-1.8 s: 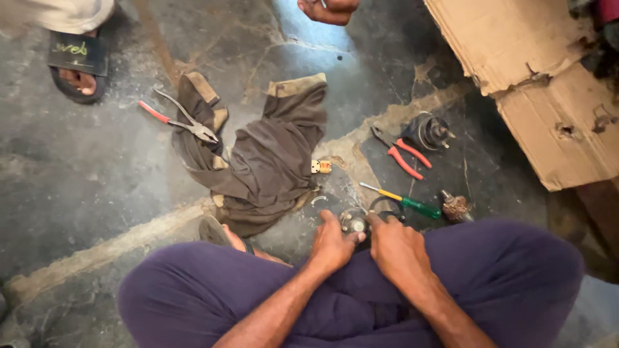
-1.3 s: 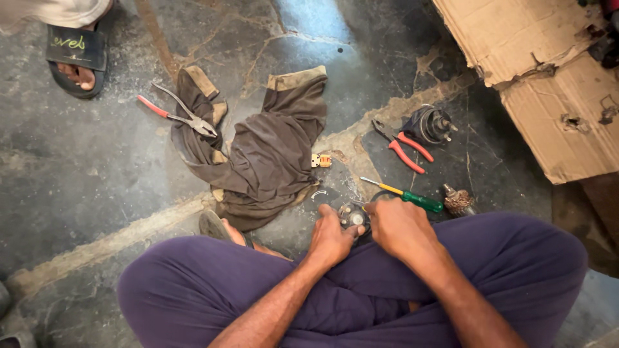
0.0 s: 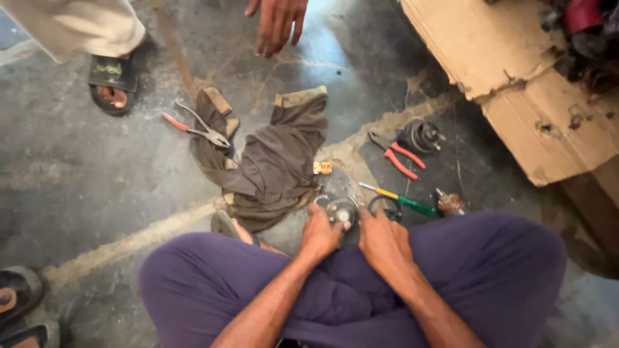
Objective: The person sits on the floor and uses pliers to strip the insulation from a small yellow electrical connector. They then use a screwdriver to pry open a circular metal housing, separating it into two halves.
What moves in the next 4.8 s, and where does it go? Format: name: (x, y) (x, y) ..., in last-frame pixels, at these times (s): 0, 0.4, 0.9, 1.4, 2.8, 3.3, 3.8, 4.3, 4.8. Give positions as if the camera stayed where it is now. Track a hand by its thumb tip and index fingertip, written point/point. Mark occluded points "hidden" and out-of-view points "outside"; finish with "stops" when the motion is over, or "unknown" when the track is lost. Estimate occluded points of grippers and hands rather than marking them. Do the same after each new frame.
green-handled screwdriver with yellow sleeve: (361, 208) (358, 198) (350, 180) (349, 178) (330, 175) (321, 161) (344, 155) (347, 150) (341, 148)
cutting pliers with two red handles: (394, 153) (394, 153) (394, 153) (394, 153) (394, 153) (389, 145) (406, 154) (413, 131) (402, 122)
left hand: (347, 226)/(318, 212) (329, 209)/(308, 191) (328, 164)/(331, 161) (330, 154)/(332, 156) (332, 173)/(337, 176) (327, 173)/(328, 176) (341, 164)/(343, 154) (343, 156)/(344, 149) (338, 153)/(337, 147)
right hand: (363, 228)/(364, 212) (360, 207)/(360, 190) (349, 191)/(354, 178) (344, 191)/(352, 180) (360, 173)/(368, 164) (390, 172)/(407, 146) (409, 162)/(424, 147) (401, 131)/(423, 116) (393, 123)/(419, 103)

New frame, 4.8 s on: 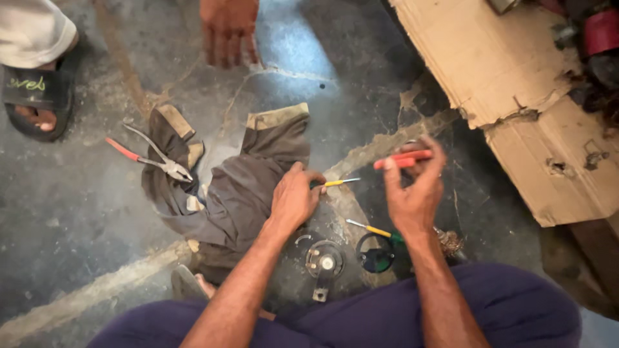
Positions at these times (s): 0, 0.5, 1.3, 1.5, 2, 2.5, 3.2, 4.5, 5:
cutting pliers with two red handles: (399, 160) (381, 168) (380, 168) (383, 168) (388, 168) (387, 168) (381, 171) (398, 171) (388, 170)
right hand: (388, 161)/(419, 138) (372, 167)/(395, 148) (373, 168)/(392, 154) (374, 164)/(392, 153) (383, 164)/(402, 153) (380, 165)/(399, 154) (375, 169)/(394, 157) (392, 166)/(421, 152) (380, 168)/(403, 153)

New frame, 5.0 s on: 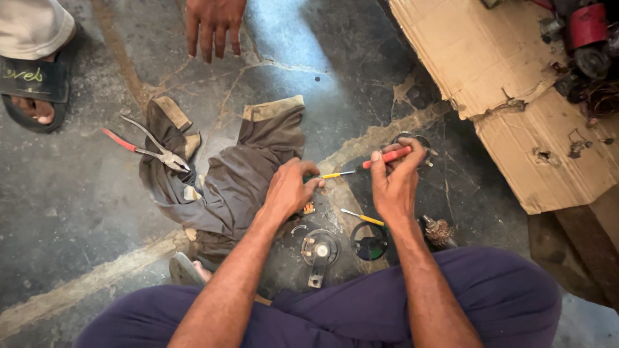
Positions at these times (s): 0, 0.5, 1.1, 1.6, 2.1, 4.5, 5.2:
green-handled screwdriver with yellow sleeve: (326, 176) (325, 175) (324, 179) (327, 167) (367, 208) hidden (342, 254)
cutting pliers with two red handles: (385, 158) (388, 157) (395, 159) (384, 176) (375, 192) stops
left hand: (323, 183)/(316, 173) (321, 182)/(315, 174) (321, 183)/(314, 176) (325, 177)/(316, 171) (328, 270)/(300, 234) (325, 253)/(302, 217) (324, 283)/(298, 246)
right hand: (378, 155)/(400, 139) (383, 151)/(404, 139) (386, 152)/(409, 144) (373, 172)/(397, 155) (363, 229)/(363, 215) (360, 267)/(356, 251) (345, 260)/(341, 249)

